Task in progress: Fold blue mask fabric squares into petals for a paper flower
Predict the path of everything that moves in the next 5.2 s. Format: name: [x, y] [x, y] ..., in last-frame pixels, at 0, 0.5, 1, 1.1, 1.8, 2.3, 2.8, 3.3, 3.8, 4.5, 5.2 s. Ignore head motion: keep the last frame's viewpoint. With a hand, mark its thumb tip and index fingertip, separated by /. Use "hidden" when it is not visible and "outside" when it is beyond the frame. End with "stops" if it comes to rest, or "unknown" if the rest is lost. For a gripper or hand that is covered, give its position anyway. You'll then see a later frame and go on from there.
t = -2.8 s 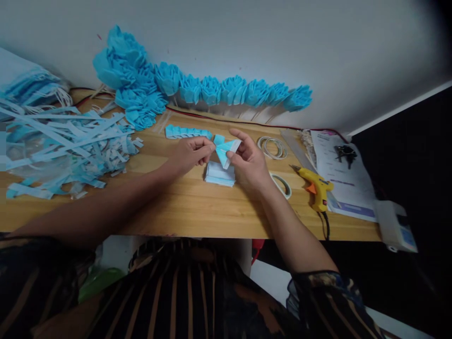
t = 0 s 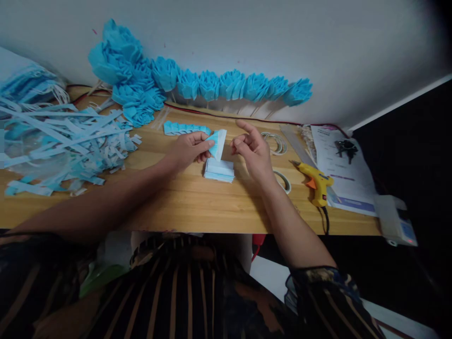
blue mask fabric square: [218, 144] [220, 150] [217, 143] [217, 140] [216, 141] [217, 140] [219, 140] [219, 142] [218, 142] [221, 144] [219, 153]
left hand: [216, 143]/[208, 148] [220, 152]/[213, 155] [216, 144]/[209, 149] [213, 140]/[207, 146] [215, 142]/[208, 147] [217, 145]/[210, 149] [217, 145]/[210, 151] [217, 148]/[210, 153] [216, 149]/[210, 154] [220, 152]/[211, 157] [221, 157]/[211, 159]
right hand: [233, 137]/[233, 121] [217, 152]/[217, 133] [227, 144]/[226, 125] [225, 146]/[225, 126] [219, 154]/[213, 152] [217, 150]/[220, 151] [218, 149]/[222, 137] [216, 148]/[223, 152] [215, 149]/[221, 151] [218, 146]/[227, 154] [221, 146]/[220, 146]

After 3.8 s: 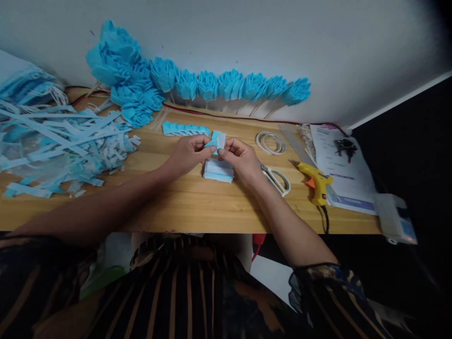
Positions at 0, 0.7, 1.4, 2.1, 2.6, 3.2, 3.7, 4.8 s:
blue mask fabric square: [218, 142] [220, 145] [219, 154] [219, 148] [217, 154] [216, 148] [217, 153] [216, 148]
left hand: [215, 149]/[210, 154] [219, 152]/[211, 157] [220, 158]/[210, 160] [217, 156]/[210, 158] [218, 157]/[210, 160] [216, 153]/[210, 156] [218, 157]/[212, 159] [218, 149]/[211, 154]
right hand: [214, 150]/[221, 151] [217, 146]/[226, 154] [220, 146]/[219, 147] [221, 147]/[217, 140] [221, 149]/[218, 151] [224, 149]/[212, 143] [221, 148]/[221, 151] [223, 148]/[213, 146]

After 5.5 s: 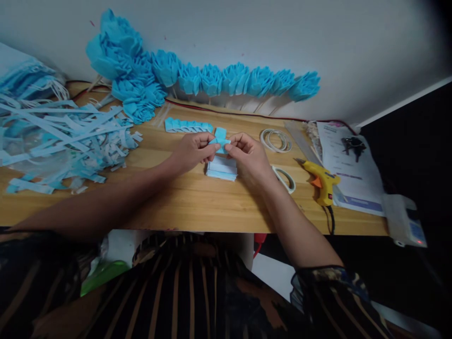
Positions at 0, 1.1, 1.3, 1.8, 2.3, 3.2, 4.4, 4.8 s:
blue mask fabric square: [220, 146] [219, 146] [220, 147] [220, 148] [221, 152] [219, 148] [213, 138] [212, 135]
left hand: [220, 147]/[213, 153] [220, 152]/[215, 153] [221, 147]/[214, 151] [220, 147]/[215, 150] [221, 153]/[215, 156] [218, 144]/[213, 150] [212, 139]/[208, 143] [209, 136]/[207, 140]
right hand: [221, 144]/[228, 146] [223, 143]/[228, 155] [222, 144]/[226, 154] [222, 144]/[227, 154] [220, 143]/[227, 153] [218, 147]/[228, 157] [256, 120]/[252, 132] [277, 126]/[272, 134]

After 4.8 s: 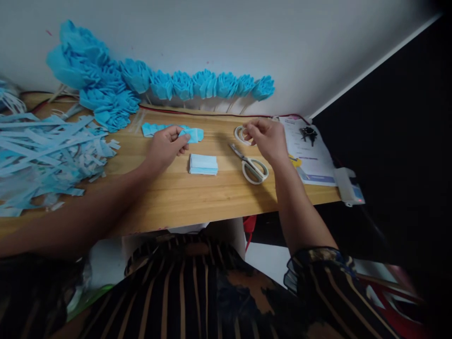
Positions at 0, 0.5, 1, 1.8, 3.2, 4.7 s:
blue mask fabric square: [190, 136] [192, 137] [194, 139] [199, 148] [199, 148] [202, 143]
left hand: [188, 137]/[186, 141] [192, 138]/[188, 142] [194, 140]/[189, 144] [201, 149]/[195, 152] stops
right hand: [245, 122]/[243, 129] [236, 148]/[234, 149] [240, 146]/[238, 147] [207, 142]/[203, 144] [206, 149]/[201, 147] [205, 144]/[203, 125]

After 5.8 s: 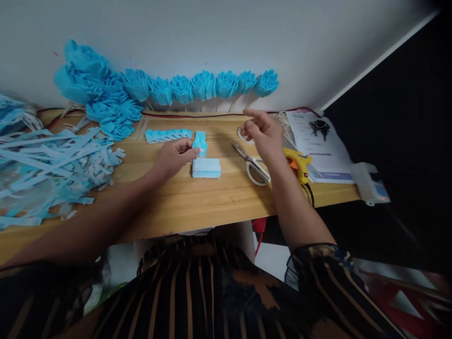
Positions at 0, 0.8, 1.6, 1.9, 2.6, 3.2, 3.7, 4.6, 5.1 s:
left hand: [199, 151]/[194, 155] [202, 151]/[194, 158] [202, 150]/[197, 161] [202, 151]/[198, 161] [203, 152]/[198, 163] [203, 151]/[198, 162] [203, 150]/[197, 162] stops
right hand: [243, 122]/[238, 114] [240, 145]/[238, 146] [236, 138]/[234, 141] [217, 142]/[211, 141] [216, 148]/[209, 148] [215, 149]/[208, 150] [214, 150]/[207, 150] [216, 142]/[209, 129] [208, 144]/[201, 131]

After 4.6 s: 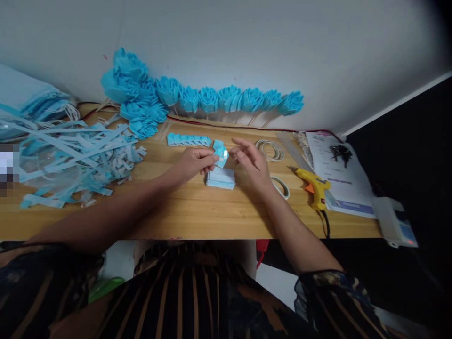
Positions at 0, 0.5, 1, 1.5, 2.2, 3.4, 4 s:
blue mask fabric square: [221, 157] [221, 160] [220, 156] [218, 151] [217, 151] [215, 150] [219, 154]
left hand: [219, 158]/[213, 168] [220, 163]/[211, 168] [220, 160]/[208, 166] [219, 156]/[206, 163] [214, 151]/[209, 155] [212, 139]/[211, 150] [218, 157]/[207, 161]
right hand: [236, 154]/[231, 141] [227, 156]/[223, 141] [221, 143]/[217, 135] [231, 133]/[221, 130] [224, 147]/[217, 135] [215, 154]/[213, 134] [221, 146]/[219, 133]

